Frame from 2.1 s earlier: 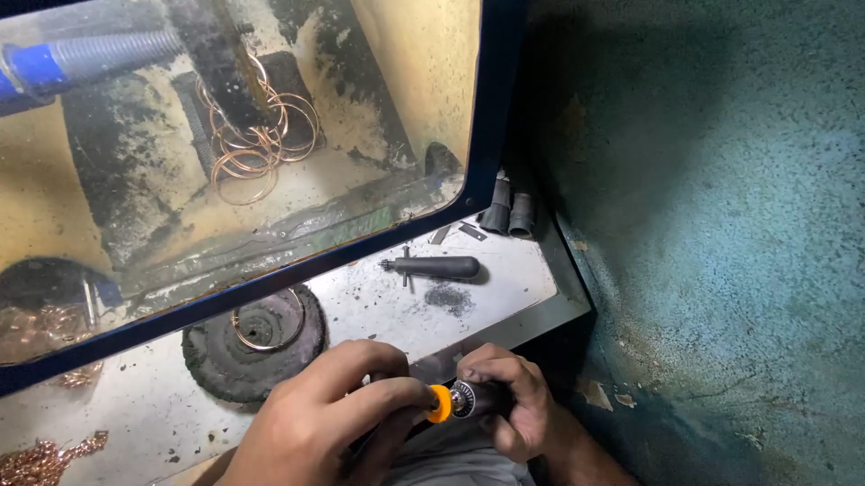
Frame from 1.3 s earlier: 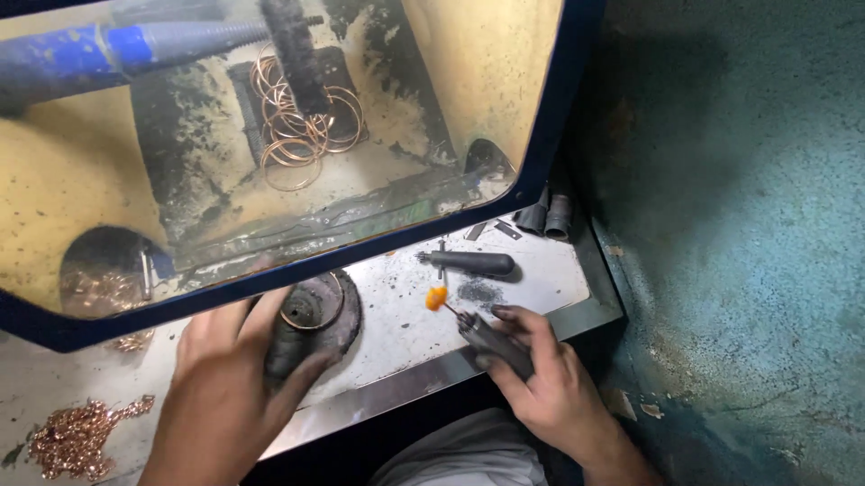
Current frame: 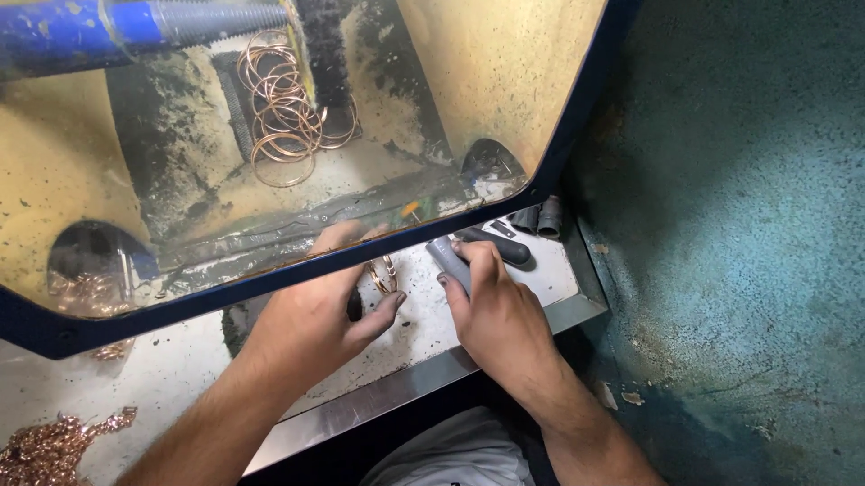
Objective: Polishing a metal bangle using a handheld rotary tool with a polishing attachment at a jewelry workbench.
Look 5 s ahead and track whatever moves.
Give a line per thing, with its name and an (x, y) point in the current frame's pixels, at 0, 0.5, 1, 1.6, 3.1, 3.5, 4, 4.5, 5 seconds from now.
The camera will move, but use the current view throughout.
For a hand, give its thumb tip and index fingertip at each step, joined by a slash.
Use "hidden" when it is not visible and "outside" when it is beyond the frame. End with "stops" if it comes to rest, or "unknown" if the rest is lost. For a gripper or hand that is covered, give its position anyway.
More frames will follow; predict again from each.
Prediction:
grey rotary tool with orange polishing wheel: (454, 266) (470, 271) (445, 280) (435, 283) (432, 290) (449, 291) (441, 294) (441, 298) (435, 291)
rose-gold metal bangle: (383, 273) (339, 320) (345, 307) (344, 304) (342, 301) (332, 302) (343, 305) stops
left hand: (393, 299)/(387, 234) (352, 357)/(346, 283) (354, 336)/(360, 269) (355, 331)/(351, 266) (350, 321)/(355, 268) (363, 369)/(355, 272) (357, 337)/(355, 275) (354, 333)/(358, 287) (355, 338)/(355, 272)
right hand: (446, 284)/(464, 252) (452, 295)/(479, 251) (436, 290)/(437, 264) (412, 291)/(422, 265) (404, 297)/(416, 273) (417, 310)/(439, 273) (413, 306)/(421, 278) (414, 315)/(425, 288) (403, 302)/(421, 274)

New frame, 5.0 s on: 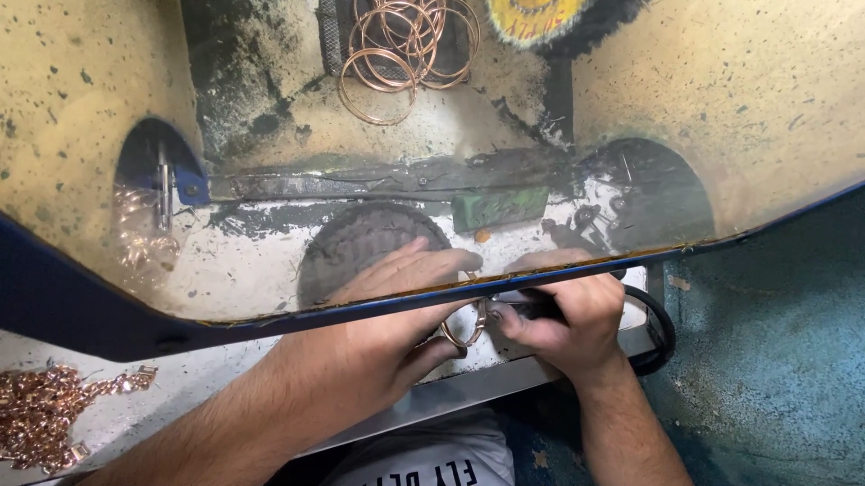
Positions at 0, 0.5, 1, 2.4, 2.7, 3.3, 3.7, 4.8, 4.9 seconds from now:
grey rotary tool with orange polishing wheel: (532, 302) (530, 303) (524, 307) (599, 298) (565, 292) (562, 281) (584, 294) (535, 294) (532, 296)
rose-gold metal bangle: (464, 316) (462, 318) (459, 321) (463, 308) (489, 289) (493, 285) (497, 307) (467, 310) (469, 311)
left hand: (455, 349)/(485, 277) (457, 334)/(491, 307) (462, 327)/(495, 312) (448, 334)/(482, 263) (480, 329)/(513, 243) (484, 315)/(515, 237) (491, 327)/(541, 273) (465, 340)/(507, 275) (470, 340)/(507, 278)
right hand: (493, 306)/(514, 276) (490, 309)/(512, 278) (491, 318)/(506, 291) (584, 310)/(607, 274) (546, 298)/(579, 260) (544, 284)/(572, 257) (562, 297)/(599, 262) (491, 296)/(516, 266) (493, 299)/(514, 274)

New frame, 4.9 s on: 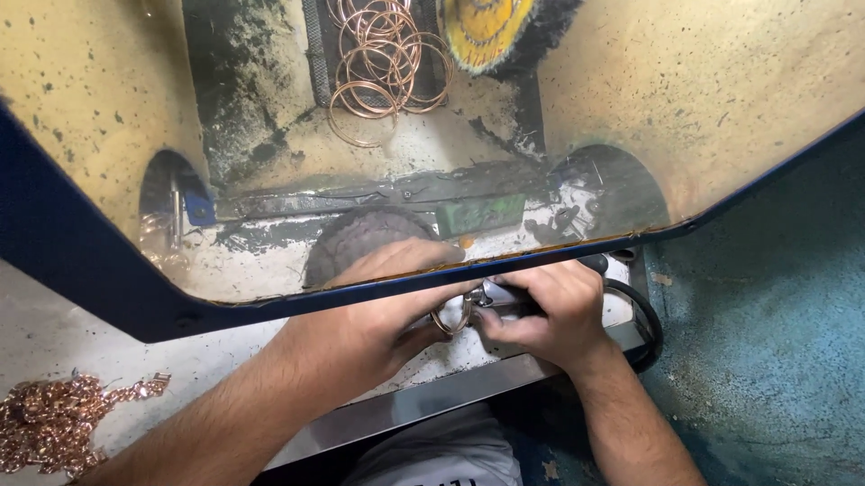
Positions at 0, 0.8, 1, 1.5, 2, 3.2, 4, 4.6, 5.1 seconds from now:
left hand: (455, 334)/(482, 273) (446, 335)/(483, 280) (442, 321)/(483, 276) (443, 331)/(481, 281) (442, 330)/(482, 285) (450, 341)/(474, 270) (449, 330)/(478, 280) stops

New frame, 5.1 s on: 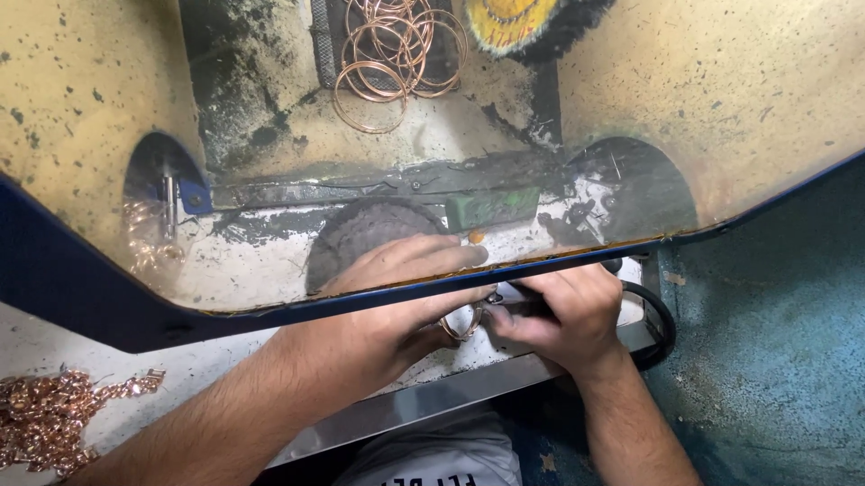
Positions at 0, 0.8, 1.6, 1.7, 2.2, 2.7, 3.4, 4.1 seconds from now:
grey rotary tool with orange polishing wheel: (527, 297) (571, 283) (524, 292) (523, 293) (523, 296) (524, 299) (523, 299) (543, 289)
left hand: (464, 334)/(496, 278) (455, 330)/(472, 253) (457, 342)/(461, 270) (458, 337)/(474, 268) (458, 334)/(472, 273) (459, 328)/(485, 280) stops
right hand: (485, 305)/(513, 273) (537, 285)/(574, 262) (484, 296)/(513, 263) (480, 301)/(509, 265) (482, 302)/(511, 267) (488, 307)/(506, 275) (484, 305)/(510, 278) (506, 293)/(527, 261)

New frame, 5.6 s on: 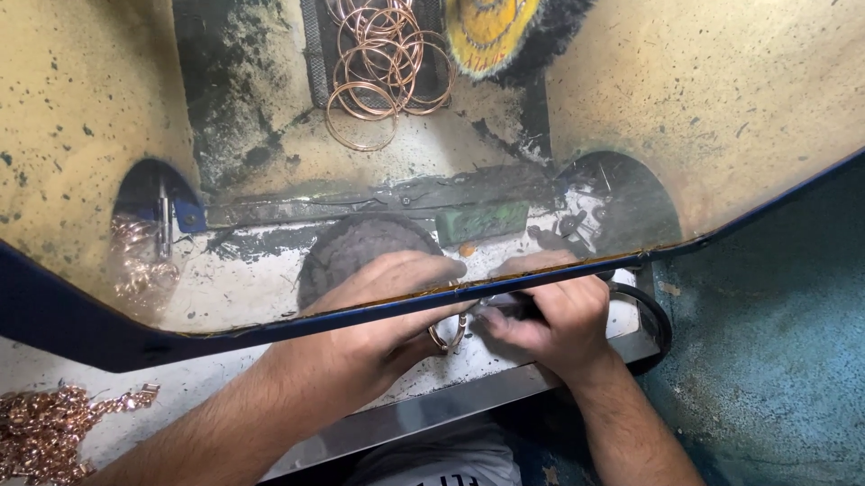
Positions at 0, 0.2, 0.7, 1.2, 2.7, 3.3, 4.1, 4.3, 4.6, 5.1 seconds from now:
grey rotary tool with orange polishing wheel: (518, 304) (518, 307) (518, 303) (599, 296) (510, 310) stops
left hand: (452, 337)/(474, 292) (436, 327)/(476, 300) (446, 335)/(472, 293) (444, 343)/(448, 292) (449, 353)/(457, 289) (445, 351)/(464, 288) (456, 370)/(464, 280) (458, 368)/(467, 289) (449, 363)/(468, 294) (447, 356)/(461, 289)
right hand: (478, 306)/(500, 275) (480, 320)/(500, 286) (480, 301)/(499, 273) (565, 302)/(614, 277) (474, 313)/(496, 283) stops

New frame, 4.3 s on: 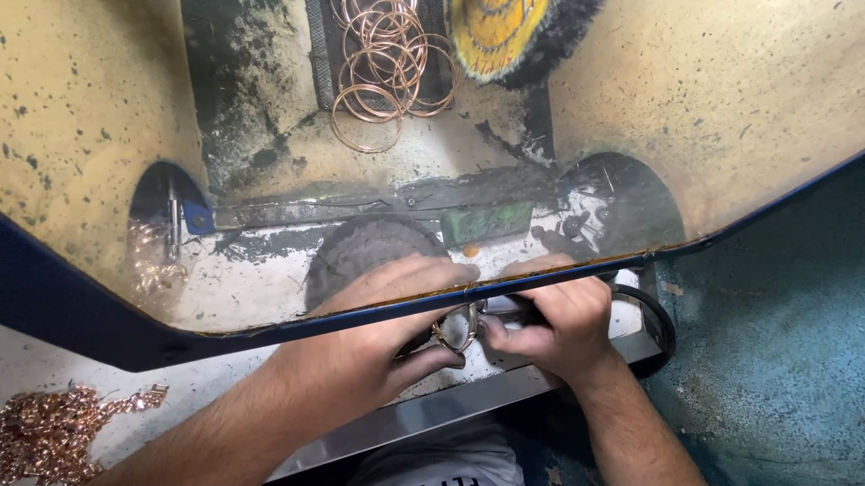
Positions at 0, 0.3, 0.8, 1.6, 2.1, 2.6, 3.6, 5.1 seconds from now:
grey rotary tool with orange polishing wheel: (519, 308) (519, 308) (515, 307) (514, 304) (517, 306) (516, 305) (549, 293) (518, 313)
left hand: (466, 367)/(475, 288) (457, 362)/(476, 293) (454, 354)/(469, 288) (455, 354)/(474, 298) (456, 350)/(480, 297) (456, 352)/(478, 296) (458, 368)/(489, 303) (460, 356)/(485, 298)
right hand: (481, 308)/(504, 284) (486, 315)/(507, 284) (482, 310)/(503, 280) (479, 306)/(507, 276) (485, 309)/(505, 288) (480, 313)/(504, 283) (517, 291)/(550, 269) (485, 317)/(500, 288)

